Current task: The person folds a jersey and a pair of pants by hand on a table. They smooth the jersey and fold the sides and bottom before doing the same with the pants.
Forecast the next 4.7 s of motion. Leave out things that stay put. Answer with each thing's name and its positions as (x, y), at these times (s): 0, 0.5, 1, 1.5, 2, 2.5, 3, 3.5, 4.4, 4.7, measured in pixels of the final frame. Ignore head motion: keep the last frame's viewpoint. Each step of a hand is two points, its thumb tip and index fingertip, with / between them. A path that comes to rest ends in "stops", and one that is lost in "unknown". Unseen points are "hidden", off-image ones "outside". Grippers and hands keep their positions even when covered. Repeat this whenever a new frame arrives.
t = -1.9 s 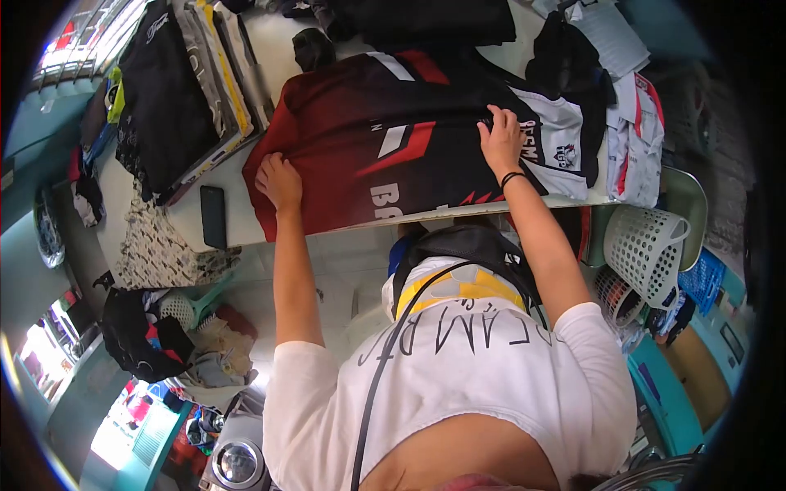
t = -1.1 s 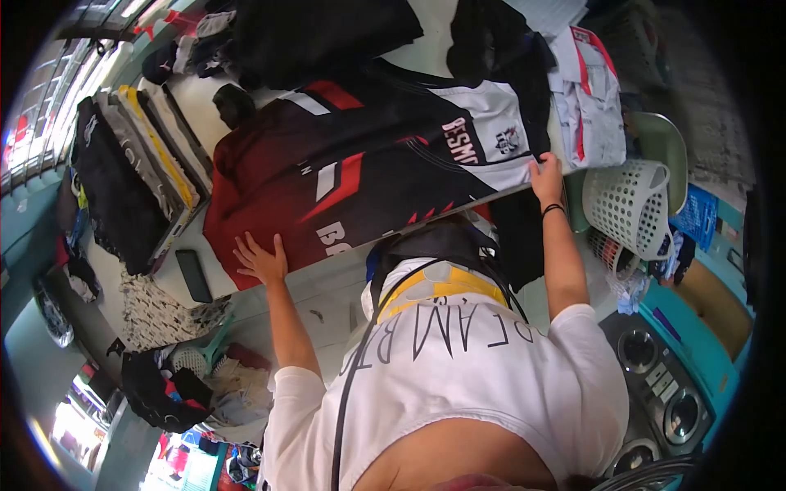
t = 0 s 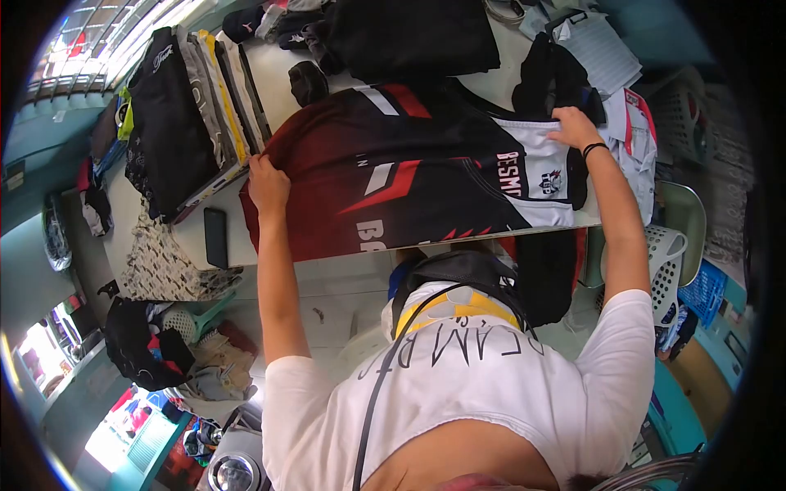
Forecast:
red, black and white jersey: (411, 169) (418, 201) (419, 206) (395, 206) (384, 206) (382, 206) (402, 205) (406, 205) (434, 199) (438, 197)
left hand: (271, 167)/(270, 157) (245, 244)/(247, 230) (267, 250)/(263, 238) (279, 251)/(279, 241) (270, 245)/(258, 241) (260, 237)/(248, 237) (327, 236)/(309, 209) (311, 229)/(285, 230) (388, 217)/(374, 193) (383, 215)/(368, 199)
right hand: (555, 135)/(555, 119) (574, 176)/(577, 166) (564, 191)/(570, 177) (456, 224)/(456, 210) (458, 236)/(446, 231) (432, 238)/(432, 227) (428, 241)/(427, 229) (423, 241)/(422, 229) (457, 168)/(474, 162) (524, 140)/(531, 155)

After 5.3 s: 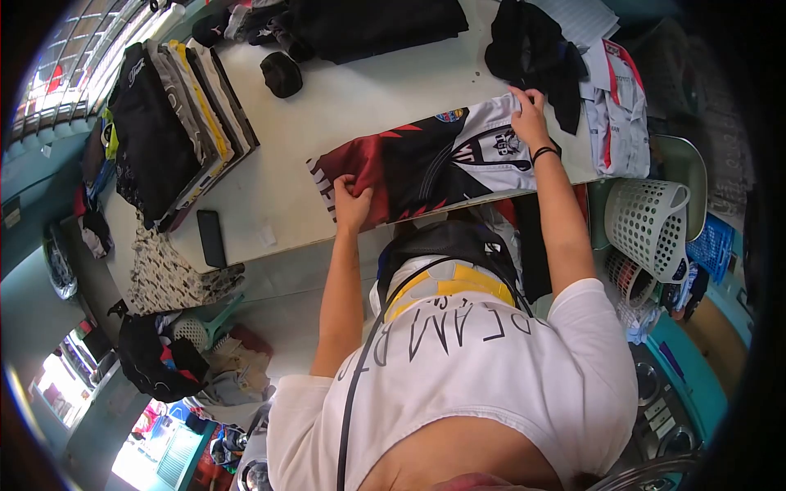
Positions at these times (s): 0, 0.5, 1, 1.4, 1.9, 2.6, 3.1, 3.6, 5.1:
red, black and white jersey: (424, 163) (420, 162) (387, 167) (399, 163) (426, 163) (436, 155) (442, 154) (446, 146) (469, 143)
left hand: (369, 187)/(352, 178) (358, 189)/(342, 181) (325, 196)/(309, 190) (396, 196)/(385, 181) (363, 199)/(354, 179) (450, 99)/(449, 88) (468, 109)/(468, 103) (473, 108)/(477, 113) (434, 211)/(454, 195)
right hand: (519, 111)/(514, 92) (532, 144)/(536, 116) (485, 150)/(485, 144) (368, 162)/(365, 163) (487, 135)/(494, 125) (482, 133)/(492, 122) (485, 145)/(485, 139) (490, 131)/(488, 124) (491, 98)/(498, 116)

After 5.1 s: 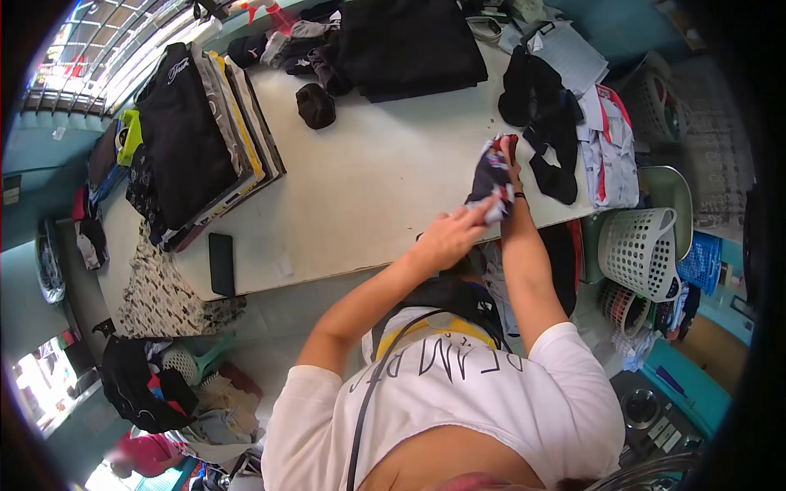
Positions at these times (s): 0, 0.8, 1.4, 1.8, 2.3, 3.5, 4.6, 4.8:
red, black and white jersey: (494, 179) (442, 198) (151, 142) (167, 143) (174, 137) (180, 140) stops
left hand: (467, 238)/(485, 223) (470, 309)/(476, 304) (190, 225)/(190, 224) (200, 203)/(203, 197) (219, 201)/(216, 197) outside outside outside
right hand: (505, 141)/(507, 159) (483, 200)/(452, 201) (140, 155)/(151, 181) (146, 128)/(164, 145) (223, 27)/(232, 40) (309, 225)/(313, 220) (319, 265)/(326, 269) (352, 255)/(358, 265)

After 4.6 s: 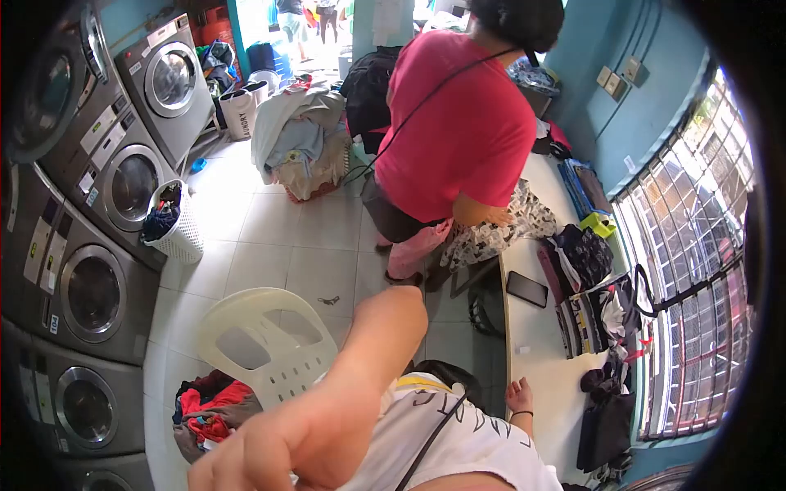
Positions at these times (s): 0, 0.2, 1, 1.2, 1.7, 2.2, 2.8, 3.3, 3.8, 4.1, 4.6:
right hand: (525, 378)/(517, 380) (524, 401)/(515, 405) outside outside (470, 460)/(464, 461) (486, 436)/(481, 437) (464, 459)/(459, 460) (413, 489)/(408, 486) (344, 489)/(341, 484) outside outside

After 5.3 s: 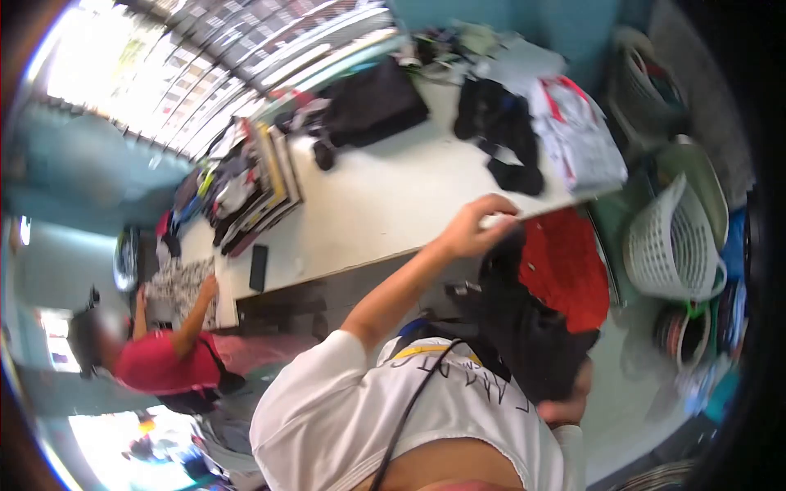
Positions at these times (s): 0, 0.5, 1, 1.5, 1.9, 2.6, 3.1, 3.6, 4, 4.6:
black pants: (531, 331) (244, 387) (266, 375) (289, 358) (294, 320) (327, 318) (355, 209) (357, 189) (355, 187) (359, 192)
left hand: (511, 224)/(513, 216) (376, 285)/(411, 296) (342, 308)/(329, 289) (226, 355)/(227, 351) (179, 357)/(168, 351) (177, 327)/(168, 325) (280, 182)/(280, 178) (350, 175)/(341, 169) (340, 173)/(333, 170) (351, 175)/(353, 172)
right hand: (506, 396)/(509, 381) (219, 426)/(236, 392) (212, 398)/(198, 400) (270, 375)/(261, 363) (356, 235)/(351, 226) (468, 241)/(430, 203) (431, 140)/(427, 132) (395, 173)/(388, 147) (383, 164)/(385, 159) (377, 162)/(371, 161)

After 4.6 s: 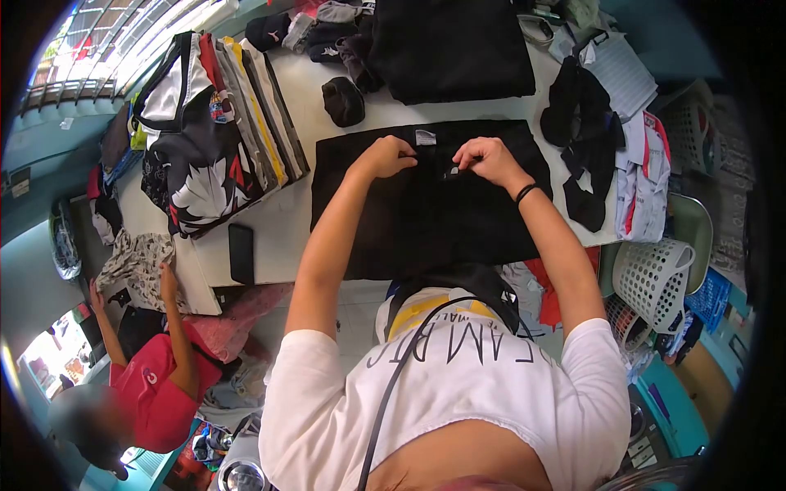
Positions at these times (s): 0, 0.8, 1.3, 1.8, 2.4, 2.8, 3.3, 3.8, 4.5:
black pants: (430, 203) (432, 207) (431, 207) (437, 202) (444, 130) (441, 133) (439, 142) (432, 189) (451, 143)
left hand: (413, 164)/(410, 154) (429, 179)/(431, 172) (432, 176)/(434, 169) (349, 183)/(342, 169) (305, 24)/(289, 4) (349, 291)/(339, 290) (357, 291)/(349, 277) (364, 349)/(359, 342) (304, 161)/(334, 132)
right hand: (468, 166)/(462, 165) (455, 172)/(456, 164) (446, 183)/(447, 174) (535, 177)/(530, 154) (583, 43)/outside (492, 265)/(494, 255) (430, 285)/(435, 268) (398, 353)/(400, 345) (485, 285)/(479, 292)

